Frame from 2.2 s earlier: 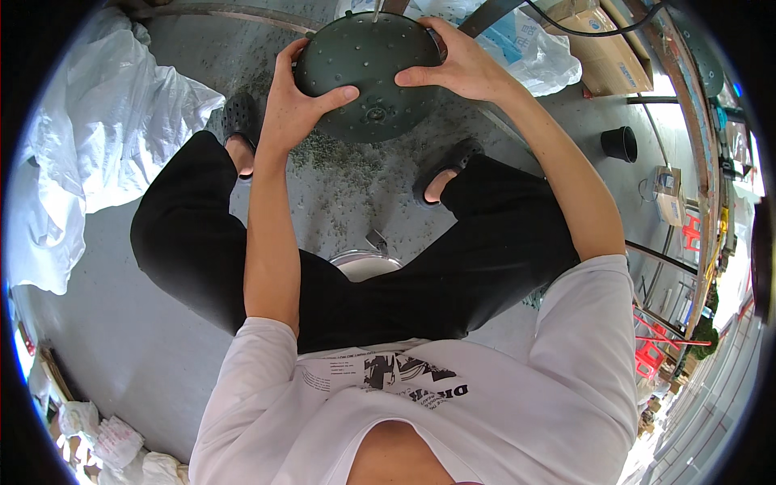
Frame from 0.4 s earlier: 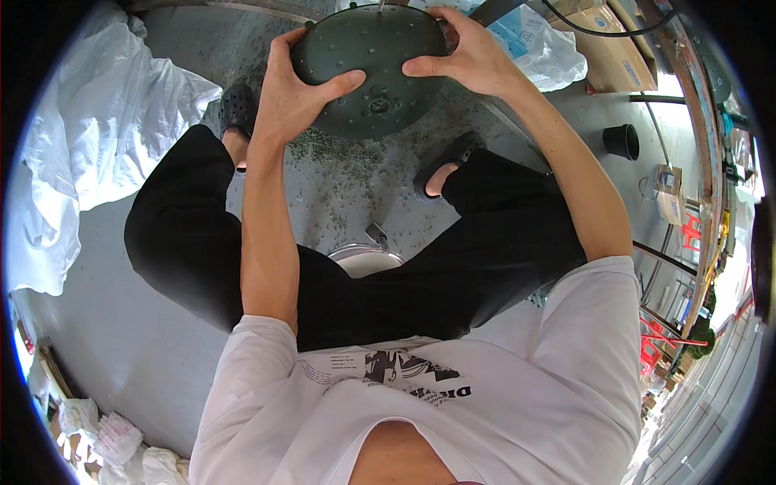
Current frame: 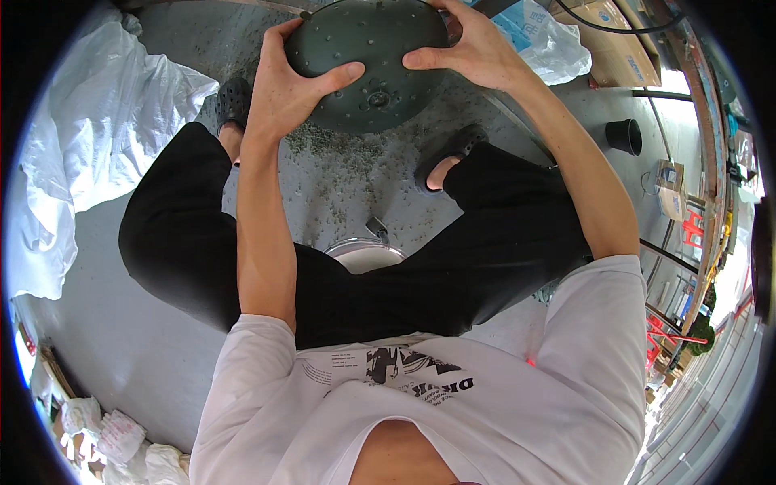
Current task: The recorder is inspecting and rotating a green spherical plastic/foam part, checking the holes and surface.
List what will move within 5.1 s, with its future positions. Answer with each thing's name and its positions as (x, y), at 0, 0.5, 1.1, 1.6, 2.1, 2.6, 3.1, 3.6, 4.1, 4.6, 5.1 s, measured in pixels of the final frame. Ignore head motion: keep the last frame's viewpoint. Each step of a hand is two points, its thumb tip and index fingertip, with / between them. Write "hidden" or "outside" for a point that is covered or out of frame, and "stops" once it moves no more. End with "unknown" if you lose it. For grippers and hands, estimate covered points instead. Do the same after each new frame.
dark green perforated plastic dome: (367, 63) (374, 65) (386, 96) (391, 120) (352, 122) (369, 115) (392, 141) (407, 144) (388, 142) (387, 142) (384, 123)
left hand: (359, 69)/(298, 23) (367, 82)/(303, 32) (344, 70)/(336, 61) (343, 88)/(345, 85) (260, 104)/(285, 92) (273, 102)/(281, 72) (319, 134)/(334, 90) (337, 183)/(340, 89) (323, 188)/(325, 93) (330, 195)/(324, 88) (348, 156)/(321, 87)
right hand: (402, 62)/(424, 8) (407, 74)/(417, 17) (417, 114)/(410, 48) (440, 81)/(409, 56) (438, 129)/(417, 90) (463, 137)/(451, 81) (495, 127)/(482, 85) (492, 98)/(473, 75) (470, 128)/(447, 82) (451, 183)/(444, 76) (453, 165)/(439, 67)

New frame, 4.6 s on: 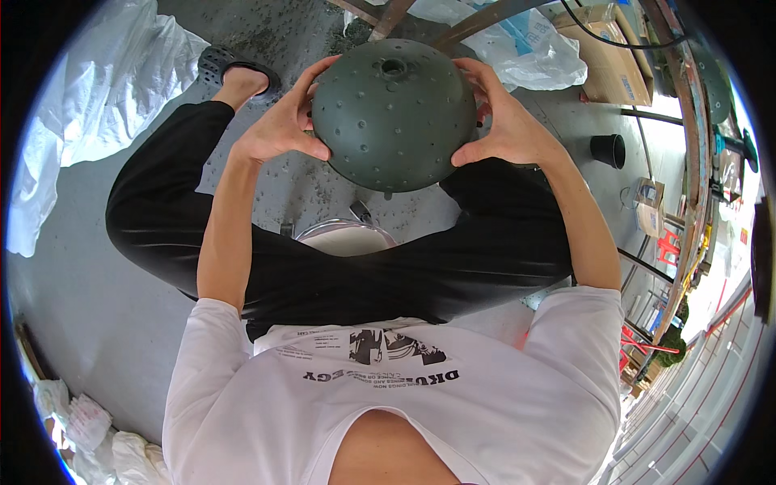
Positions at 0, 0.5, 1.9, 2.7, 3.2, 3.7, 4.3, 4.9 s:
dark green perforated plastic dome: (394, 114) (392, 97) (385, 35) stops
left hand: (331, 159)/(337, 58) (354, 123)/(335, 56) (356, 50)/outside (362, 30)/outside stops
right hand: (452, 160)/(455, 62) (452, 146)/(452, 53) (410, 58)/(434, 5) (420, 36)/(434, 0) (421, 33)/outside unknown

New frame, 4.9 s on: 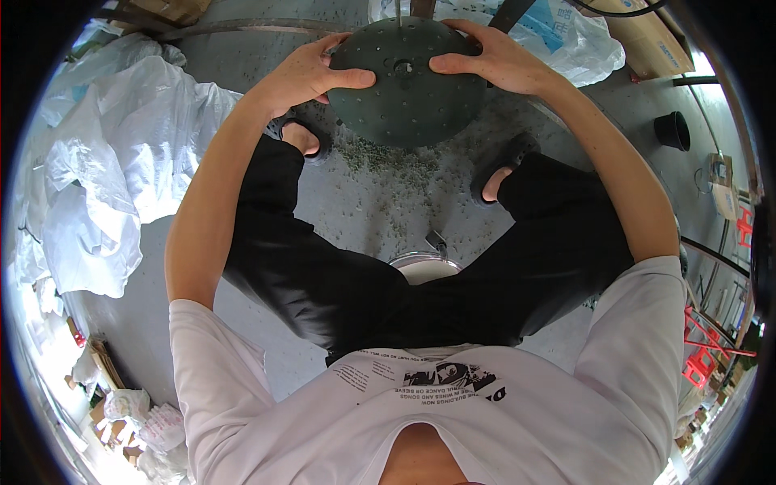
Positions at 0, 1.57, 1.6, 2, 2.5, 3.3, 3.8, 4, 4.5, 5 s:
dark green perforated plastic dome: (406, 81) (408, 89) (412, 88) (412, 95) (407, 94) (390, 79) (400, 86) (398, 83) (406, 81) (407, 82)
left hand: (373, 81)/(354, 39) (377, 85)/(356, 45) (382, 89)/(360, 46) (383, 56)/(366, 55) (389, 66)/(358, 54) (340, 81)/(326, 74) (358, 103)/(333, 77) (360, 101)/(329, 72) (364, 93)/(336, 60) (361, 84)/(338, 60)
right hand: (435, 69)/(443, 27) (432, 73)/(439, 28) (436, 78)/(444, 30) (438, 99)/(438, 36) (426, 97)/(445, 46) (425, 86)/(443, 33) (423, 67)/(443, 31) (417, 68)/(439, 29) (426, 64)/(440, 29) (428, 55)/(444, 29)

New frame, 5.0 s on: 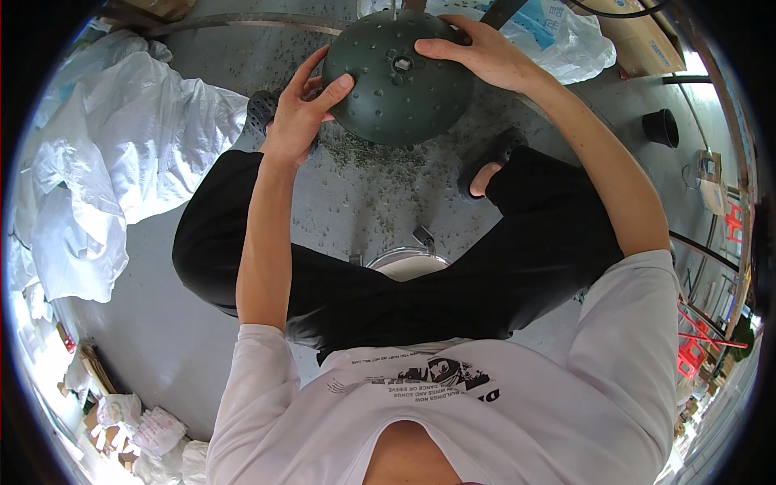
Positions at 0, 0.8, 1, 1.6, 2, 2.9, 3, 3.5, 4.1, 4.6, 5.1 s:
dark green perforated plastic dome: (398, 76) (397, 77) (397, 76) (397, 77) (399, 77) (399, 72) (394, 49) (408, 85) (411, 90) (415, 93) (417, 86)

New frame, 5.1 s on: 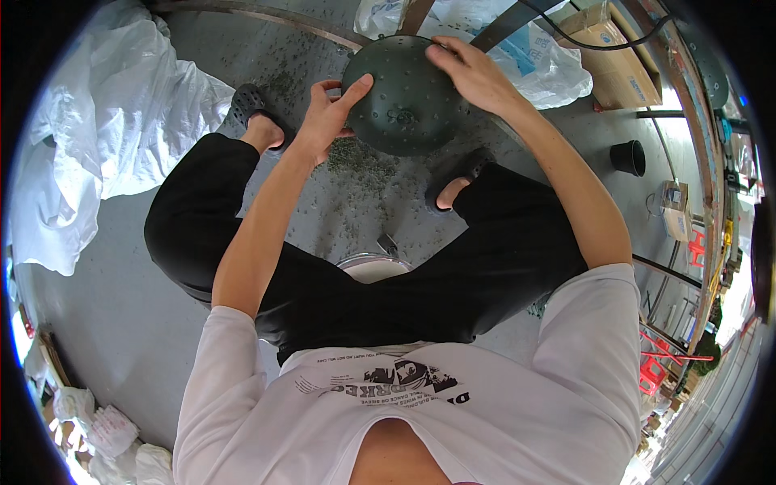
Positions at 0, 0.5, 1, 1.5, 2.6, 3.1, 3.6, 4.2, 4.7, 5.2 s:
dark green perforated plastic dome: (404, 95) (394, 86) stops
left hand: (368, 79)/(336, 86) (341, 71)/(335, 89) (334, 75)/(336, 82) (348, 84)/(329, 67) (354, 77)/(330, 60) stops
right hand: (423, 61)/(440, 39) (438, 49)/(436, 43) (420, 104)/(443, 35) (424, 87)/(439, 40) (426, 79)/(443, 35) (424, 81)/(445, 38) unknown

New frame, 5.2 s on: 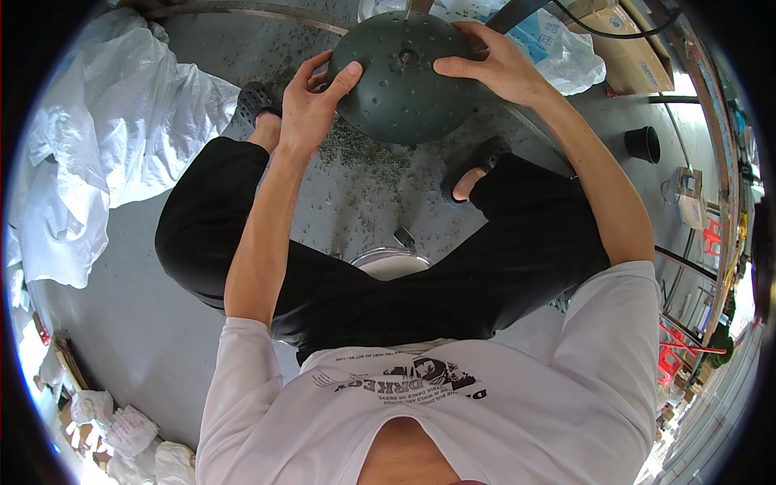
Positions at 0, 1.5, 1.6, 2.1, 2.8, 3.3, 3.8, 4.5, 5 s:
left hand: (361, 68)/(334, 56) (375, 70)/(339, 82) (374, 65)/(340, 80) (374, 63)/(349, 80) (346, 65)/(348, 73) (366, 71)/(336, 68) stops
right hand: (438, 68)/(451, 25) (428, 106)/(446, 32) (431, 98)/(453, 31) (444, 93)/(460, 22) (443, 72)/(455, 28) (441, 76)/(450, 28) (443, 85)/(455, 26) (436, 75)/(452, 29) (432, 65)/(448, 25)

